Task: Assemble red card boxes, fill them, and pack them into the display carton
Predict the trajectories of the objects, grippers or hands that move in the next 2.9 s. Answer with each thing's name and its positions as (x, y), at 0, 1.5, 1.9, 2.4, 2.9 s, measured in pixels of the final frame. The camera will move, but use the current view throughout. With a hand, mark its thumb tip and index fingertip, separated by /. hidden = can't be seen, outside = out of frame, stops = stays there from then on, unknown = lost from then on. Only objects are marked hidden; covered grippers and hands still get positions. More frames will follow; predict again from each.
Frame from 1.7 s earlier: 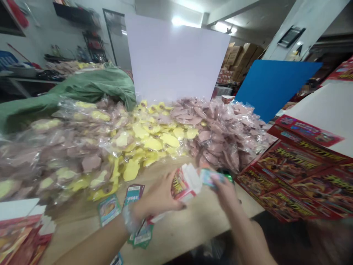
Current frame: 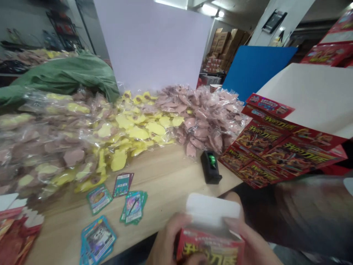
red card box: (210, 243) (203, 180) (205, 182) (290, 169) (328, 105)
red card box: (269, 106) (269, 106) (269, 106) (269, 106) (299, 85)
left hand: (192, 247)/(183, 216) (194, 186)/(202, 178) (192, 190)/(198, 170) (249, 118)/(278, 89) (311, 70)/(318, 66)
right hand: (220, 216)/(205, 214) (220, 175)/(220, 180) (203, 187)/(205, 202) (337, 169)/(326, 154) outside

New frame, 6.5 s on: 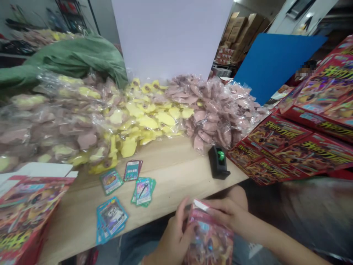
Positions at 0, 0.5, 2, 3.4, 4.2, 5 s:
red card box: (210, 237) (207, 244) (198, 161) (177, 173) (182, 170) (170, 161)
blue game card: (112, 216) (112, 216) hidden (102, 210) hidden hidden
green game card: (143, 191) (143, 191) hidden (152, 193) (199, 137) hidden
left hand: (194, 221)/(188, 197) (193, 225)/(186, 200) (196, 163)/(198, 160) (107, 217)/(114, 205) (178, 186)/(190, 161) (177, 176)/(181, 145)
right hand: (206, 211)/(193, 206) (206, 215)/(196, 224) (229, 176)/(231, 183) (152, 186)/(149, 185) (195, 147)/(195, 140) (214, 158)/(212, 160)

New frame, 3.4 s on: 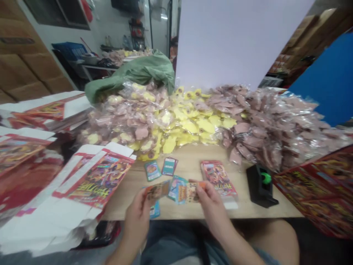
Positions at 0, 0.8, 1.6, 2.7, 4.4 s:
red card box: (218, 180) (216, 179) (211, 166) (258, 235) (247, 186)
green game card: (195, 191) (239, 149) hidden hidden hidden
left hand: (156, 198)/(158, 191) (210, 193)/(226, 172) (217, 183)/(225, 154) (250, 240)/(236, 196) (243, 192)/(253, 186)
right hand: (193, 185)/(189, 183) (233, 159)/(232, 151) (269, 176)/(264, 178) (310, 223)/(286, 205) (278, 208)/(281, 220)

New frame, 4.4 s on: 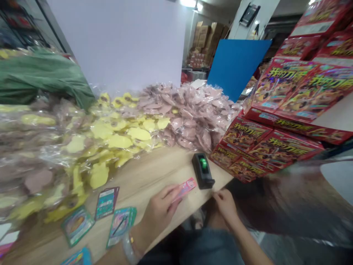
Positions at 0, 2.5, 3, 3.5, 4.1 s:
red card box: (182, 191) outside (313, 99) stops
red card box: hidden (316, 138) (301, 134) (208, 234) (189, 264)
left hand: (177, 202)/(184, 191) (306, 145)/(335, 111) (289, 157)/(280, 103) unknown
right hand: (210, 196)/(215, 205) outside outside (219, 197)/(199, 197) (186, 237)/(174, 238)

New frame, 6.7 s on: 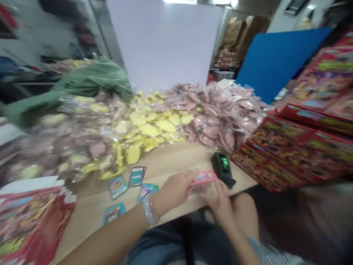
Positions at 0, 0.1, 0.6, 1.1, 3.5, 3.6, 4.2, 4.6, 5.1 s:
red card box: (202, 181) (203, 190) (188, 180) (188, 180) (150, 167) (153, 170) (164, 177) (170, 182) (201, 223)
bagged pink toy: hidden hidden hidden hidden (164, 143) (174, 147) (182, 161) hidden hidden
left hand: (194, 185)/(201, 169) (193, 185)/(197, 166) (110, 237)/(123, 225) (105, 219)/(112, 210) (154, 175)/(144, 149) (157, 180)/(147, 153) (166, 187)/(160, 160) (175, 196)/(160, 167) (190, 235)/(185, 202)
right hand: (202, 186)/(212, 174) (203, 184)/(206, 176) (147, 209)/(141, 202) (150, 193)/(146, 193) (169, 140)/(169, 140) (177, 144)/(177, 144) (180, 159)/(176, 156) (176, 172)/(174, 165) (213, 195)/(199, 194)

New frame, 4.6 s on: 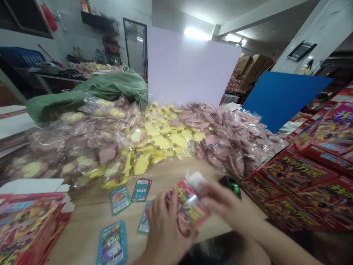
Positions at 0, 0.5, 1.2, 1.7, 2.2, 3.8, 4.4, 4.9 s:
red card box: (185, 206) outside outside (207, 219) (216, 196) outside (347, 126) hidden
red card box: (23, 225) (23, 225) (23, 225) hidden hidden (328, 181) (325, 179) hidden
left hand: (189, 224)/(176, 187) outside/(201, 235) outside/(188, 225) (209, 220)/(219, 209) (213, 205)/(221, 198) outside outside unknown
right hand: (199, 199)/(195, 189) (238, 232)/(218, 227) (219, 252)/(203, 253) (246, 206)/(240, 202) (243, 221)/(247, 232) outside (349, 117)/outside unknown

